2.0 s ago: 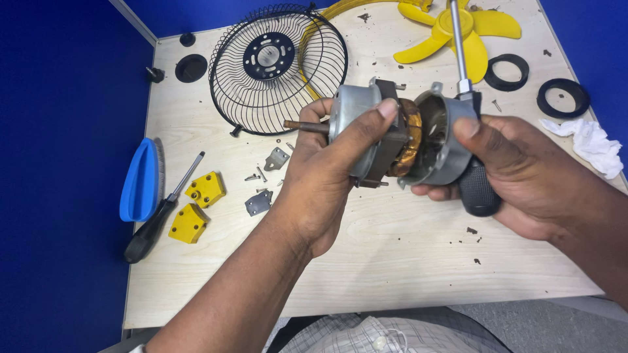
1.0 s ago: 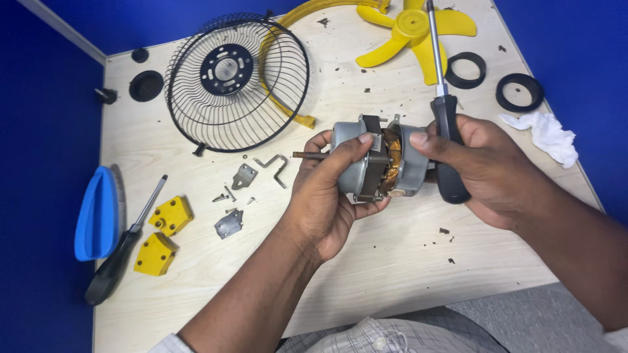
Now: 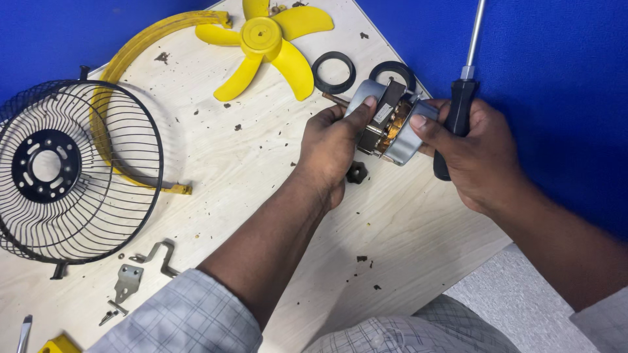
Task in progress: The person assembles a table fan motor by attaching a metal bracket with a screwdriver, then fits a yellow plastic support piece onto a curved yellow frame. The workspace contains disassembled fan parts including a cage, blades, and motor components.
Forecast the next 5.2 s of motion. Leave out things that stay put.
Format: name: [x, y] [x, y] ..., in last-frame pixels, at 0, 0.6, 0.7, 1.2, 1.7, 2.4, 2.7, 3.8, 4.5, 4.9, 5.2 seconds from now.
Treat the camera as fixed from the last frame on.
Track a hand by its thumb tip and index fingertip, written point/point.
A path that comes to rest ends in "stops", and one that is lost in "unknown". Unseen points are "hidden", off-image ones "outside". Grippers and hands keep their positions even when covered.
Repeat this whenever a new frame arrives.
grey metal fan motor: [389, 122] [391, 124] [385, 125] [356, 170] stops
black-handled Phillips screwdriver: [463, 88] [457, 97] [448, 102] [297, 213] [166, 319] [118, 337] [154, 299] [197, 161] [250, 234] [241, 266] [146, 326]
yellow plastic support half with round boss: [61, 345] [61, 345] [61, 345] [61, 345] [61, 345] [61, 345] outside [170, 271] [202, 252] [182, 281] outside
curved yellow plastic frame: [118, 64] [118, 64] [118, 64] [118, 64] [118, 64] [118, 64] [118, 64] [195, 138] [154, 198] [92, 282] outside
left hand: [374, 99]/[368, 115] [373, 117]/[354, 118] [358, 130]/[331, 127] [220, 279]/[224, 263] outside outside outside outside/[133, 331] [155, 333]/[157, 295] outside/[132, 332] outside
right hand: [416, 121]/[418, 115] [406, 132]/[425, 111] [402, 142]/[427, 126] [280, 263]/[282, 228] outside/[170, 342] outside [163, 336]/[166, 330] [172, 174]/[163, 164] [243, 262]/[247, 248] [237, 293]/[242, 277] outside/[151, 343]

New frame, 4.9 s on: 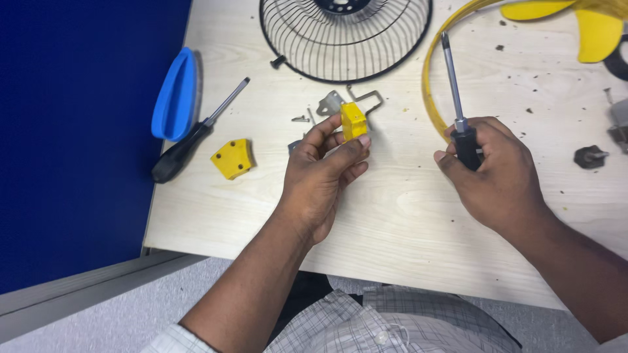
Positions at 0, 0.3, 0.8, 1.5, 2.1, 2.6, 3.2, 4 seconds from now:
black-handled Phillips screwdriver: [463, 133] [363, 119] [227, 149] [341, 117] [457, 81] [531, 50] [530, 63] [426, 166]
yellow plastic support half with round boss: [353, 122] [280, 160] [187, 188] [274, 136] [374, 90] [432, 57] [434, 69] [374, 172]
yellow plastic support half: [233, 159] [233, 159] [214, 161] [311, 124] [417, 84] [471, 56] [471, 66] [392, 168]
curved yellow plastic frame: [453, 20] [535, 15] stops
left hand: [362, 148]/[341, 118] [296, 183]/[260, 143] [211, 198]/[170, 183] [286, 152]/[256, 129] [368, 98]/[386, 90] [447, 107]/[423, 29] [454, 120]/[435, 32] [391, 199]/[382, 161]
right hand: [438, 154]/[450, 144] [343, 143]/[350, 137] [228, 184]/[214, 145] [327, 113]/[326, 123] [450, 84]/[423, 88] [498, 91]/[474, 39] [495, 114]/[459, 52] [405, 200]/[387, 165]

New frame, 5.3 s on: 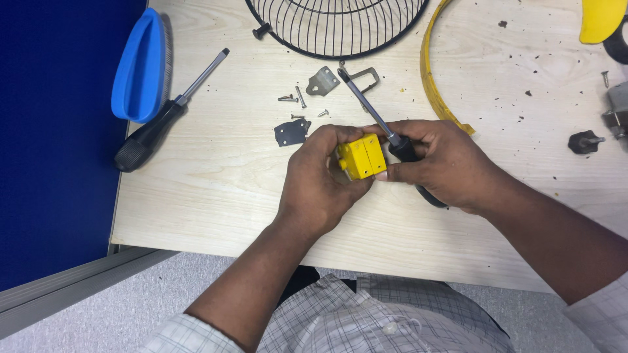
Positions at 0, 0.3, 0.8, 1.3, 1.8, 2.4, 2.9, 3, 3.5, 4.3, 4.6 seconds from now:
black-handled Phillips screwdriver: [397, 144] [396, 140] [439, 65] [486, 25] [470, 23] [454, 70] [437, 117] [436, 109] [467, 61] hidden hidden
yellow plastic support half with round boss: [354, 159] [353, 156] [339, 101] [360, 52] [389, 52] [398, 130] [409, 175] [404, 163] [303, 79] [296, 105] [303, 106]
yellow plastic support half: [374, 155] [372, 151] [360, 67] [367, 16] [394, 6] [388, 103] [384, 164] [380, 154] [277, 86] [275, 116] [281, 119]
curved yellow plastic frame: [432, 24] [432, 24] [432, 24] [432, 24] [432, 24] [432, 24] [432, 24] [432, 24] [432, 24] outside outside
left hand: [368, 180]/[354, 142] [370, 177]/[354, 140] [338, 92]/[353, 43] [326, 23]/[342, 11] [332, 19]/[379, 21] [383, 120]/[395, 116] [397, 201]/[401, 168] [393, 182]/[399, 155] [317, 114]/[303, 75] [307, 133]/[292, 101] [315, 137]/[290, 102]
right hand: [379, 173]/[365, 136] [378, 173]/[367, 137] [403, 108]/[381, 54] [404, 106]/outside [394, 117]/outside [427, 154]/[394, 87] [437, 181]/[388, 130] [425, 164]/[388, 108] [453, 86]/[472, 58] [408, 2]/[398, 24] outside/[408, 8]

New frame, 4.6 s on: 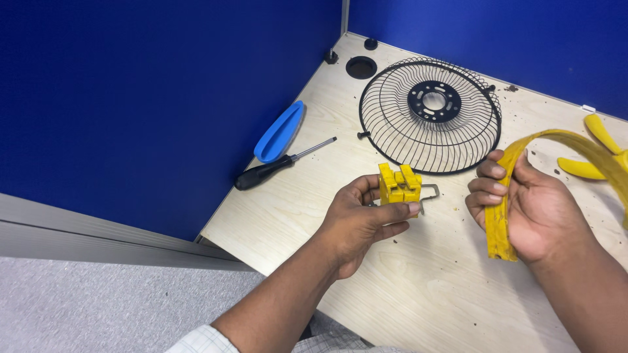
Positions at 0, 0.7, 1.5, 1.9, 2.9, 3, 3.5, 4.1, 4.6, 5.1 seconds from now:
yellow plastic support half with round boss: [410, 187] [463, 214] [500, 183] [523, 201] [527, 206] [526, 204] [506, 183] [480, 191] stops
yellow plastic support half: [391, 189] [432, 206] [456, 167] [478, 177] [498, 192] [496, 189] [475, 167] hidden hidden hidden
curved yellow plastic frame: [554, 134] [594, 105] outside outside outside outside outside outside outside outside
left hand: [417, 208]/[397, 183] [447, 237]/[434, 204] [455, 210]/[464, 153] [478, 222]/[488, 172] [513, 258]/[481, 171] [515, 260]/[482, 178] [506, 225]/[501, 197] [464, 212]/[498, 209] [472, 201]/[504, 210] [487, 187]/[480, 197]
right hand: [517, 147]/[499, 159] [499, 139]/[492, 132] [547, 94]/[536, 87] [557, 100]/[552, 94] [538, 118]/[534, 114] [533, 118]/[534, 111] [527, 136]/[505, 119] [522, 151]/[478, 167] [517, 149]/[478, 166] [528, 155]/[499, 162]

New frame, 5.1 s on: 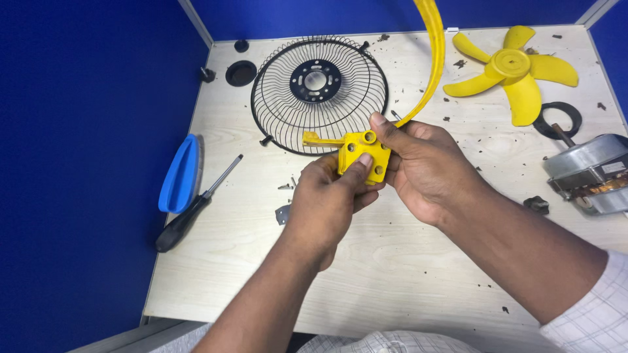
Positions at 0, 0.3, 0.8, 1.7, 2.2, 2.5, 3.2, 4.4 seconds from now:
yellow plastic support half with round boss: [365, 157] [370, 143] [365, 129] [403, 93] [394, 105] [384, 105] [358, 136] [342, 150]
yellow plastic support half: hidden hidden hidden [377, 104] [366, 114] [359, 115] [334, 146] [342, 163]
curved yellow plastic frame: [437, 44] [489, 24] [487, 28] [442, 31] [437, 30] [409, 30] [480, 31] [480, 92]
left hand: [364, 158]/[370, 165] [367, 147]/[350, 135] [358, 127]/[351, 122] [400, 128]/[380, 77] [385, 134]/[367, 96] [378, 135]/[360, 97] [351, 143]/[338, 139] [326, 181]/[322, 144]
right hand: [383, 115]/[371, 128] [395, 107]/[383, 121] [388, 127]/[375, 125] [435, 92]/[411, 83] [422, 103]/[396, 92] [415, 102]/[393, 95] [382, 135]/[370, 129] [395, 131]/[355, 162]

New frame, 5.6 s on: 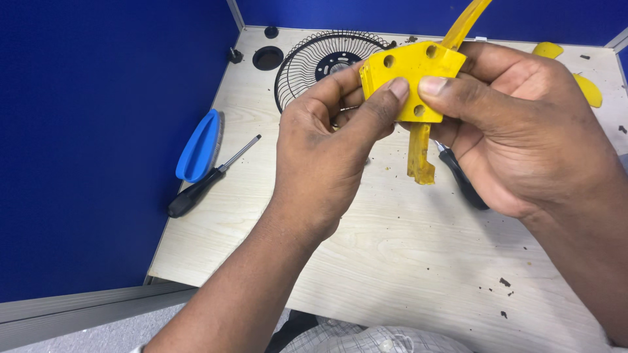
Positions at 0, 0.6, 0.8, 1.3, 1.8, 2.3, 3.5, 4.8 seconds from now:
yellow plastic support half: [412, 80] [387, 191] [388, 209] [360, 203] [369, 206] [368, 203] [369, 198] [361, 197]
curved yellow plastic frame: [471, 15] [479, 103] [485, 130] [459, 130] [440, 128] [469, 145] [450, 133] [439, 118]
small silver screw: hidden [313, 173] [313, 173] [313, 173] [309, 174] [364, 136] [373, 182] [368, 185]
left hand: [398, 90]/[390, 68] [393, 205]/[382, 188] [392, 223]/[380, 207] [370, 209]/[361, 202] [375, 208]/[359, 201] [370, 209]/[359, 202] [371, 204]/[359, 199] [365, 205]/[352, 190]
right hand: [442, 81]/[414, 61] [404, 196]/[391, 174] [402, 214]/[390, 195] [349, 168]/[347, 162] [319, 174]/[317, 172] [375, 138]/[377, 132] [383, 189]/[382, 183] [380, 194]/[382, 187]

